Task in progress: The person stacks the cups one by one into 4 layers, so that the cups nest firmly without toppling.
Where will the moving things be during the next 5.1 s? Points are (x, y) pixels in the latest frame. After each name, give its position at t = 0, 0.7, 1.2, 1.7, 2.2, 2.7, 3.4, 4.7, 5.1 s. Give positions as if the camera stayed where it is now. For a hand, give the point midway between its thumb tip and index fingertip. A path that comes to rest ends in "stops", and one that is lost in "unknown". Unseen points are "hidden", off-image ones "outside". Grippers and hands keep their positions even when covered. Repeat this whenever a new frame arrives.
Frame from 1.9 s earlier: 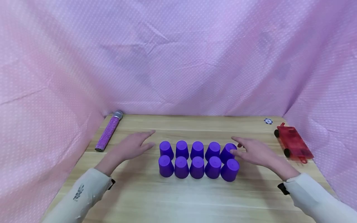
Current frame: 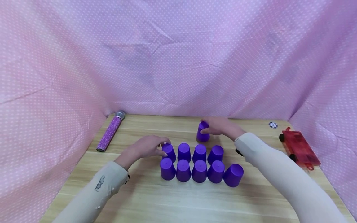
purple plastic cup: (168, 152) (168, 152) (168, 152) (168, 152) (168, 152) (169, 152) (169, 134) (188, 133) (188, 134)
left hand: (167, 152) (167, 152) (166, 152) (166, 152) (166, 152) (167, 152) (167, 131) (187, 130) (188, 131)
right hand: (201, 129) (198, 131) (199, 131) (209, 132) (215, 151) stops

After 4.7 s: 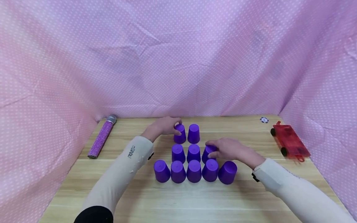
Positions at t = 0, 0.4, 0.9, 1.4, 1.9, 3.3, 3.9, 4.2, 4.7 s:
purple plastic cup: (210, 153) (210, 153) (210, 153) (210, 153) (210, 153) (209, 153) (210, 143) (208, 139) (206, 136)
left hand: (179, 131) (180, 131) (180, 131) (176, 127) (178, 148) (176, 154) stops
right hand: (206, 151) (206, 151) (206, 151) (206, 151) (206, 151) (206, 151) (207, 138) (206, 134) (204, 132)

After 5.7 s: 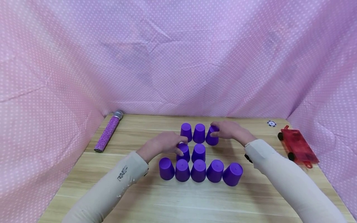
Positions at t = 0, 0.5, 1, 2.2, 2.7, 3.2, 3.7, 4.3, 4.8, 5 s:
purple plastic cup: (183, 152) (183, 152) (183, 152) (183, 152) (172, 141) (172, 134) stops
left hand: (182, 153) (182, 153) (182, 152) (182, 152) (170, 137) (171, 132) (171, 130) stops
right hand: (211, 131) (211, 131) (211, 137) (196, 151) stops

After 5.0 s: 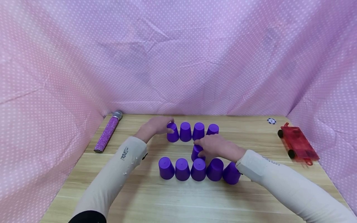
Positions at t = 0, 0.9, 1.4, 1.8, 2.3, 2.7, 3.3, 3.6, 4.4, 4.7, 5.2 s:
purple plastic cup: (197, 152) (197, 152) (197, 152) (197, 152) (197, 152) (197, 148) (210, 118) (207, 118) stops
left hand: (172, 128) (170, 149) (165, 165) (164, 166) stops
right hand: (196, 152) (195, 152) (195, 152) (196, 151) (196, 151) (196, 145) (209, 116) (207, 115) (206, 117) (205, 117) (205, 113)

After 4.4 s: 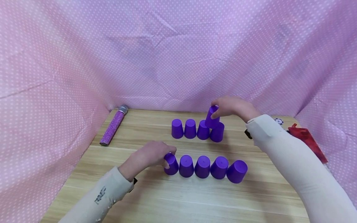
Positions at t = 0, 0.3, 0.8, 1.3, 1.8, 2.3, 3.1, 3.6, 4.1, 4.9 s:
purple plastic cup: (171, 164) (171, 164) (171, 164) (171, 164) (171, 164) (171, 164) (168, 150) (176, 115) (182, 114) (183, 114)
left hand: (167, 165) (167, 165) (168, 165) (167, 164) (167, 164) (167, 164) (166, 149) (173, 111) (180, 109) (181, 111)
right hand: (212, 115) (212, 115) (212, 111) (220, 129) (217, 164) stops

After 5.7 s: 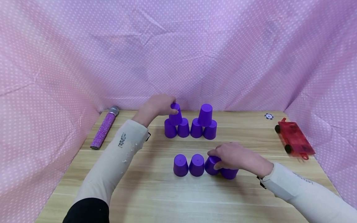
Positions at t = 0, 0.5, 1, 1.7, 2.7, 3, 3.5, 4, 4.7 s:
purple plastic cup: (212, 165) (212, 165) (212, 165) (212, 165) (210, 140) (200, 115) (189, 108) (189, 113) (190, 114)
left hand: (173, 111) (174, 108) (181, 156) (180, 165) stops
right hand: (211, 163) (211, 163) (210, 163) (210, 163) (211, 140) (201, 116) (188, 105) (188, 109) (188, 111)

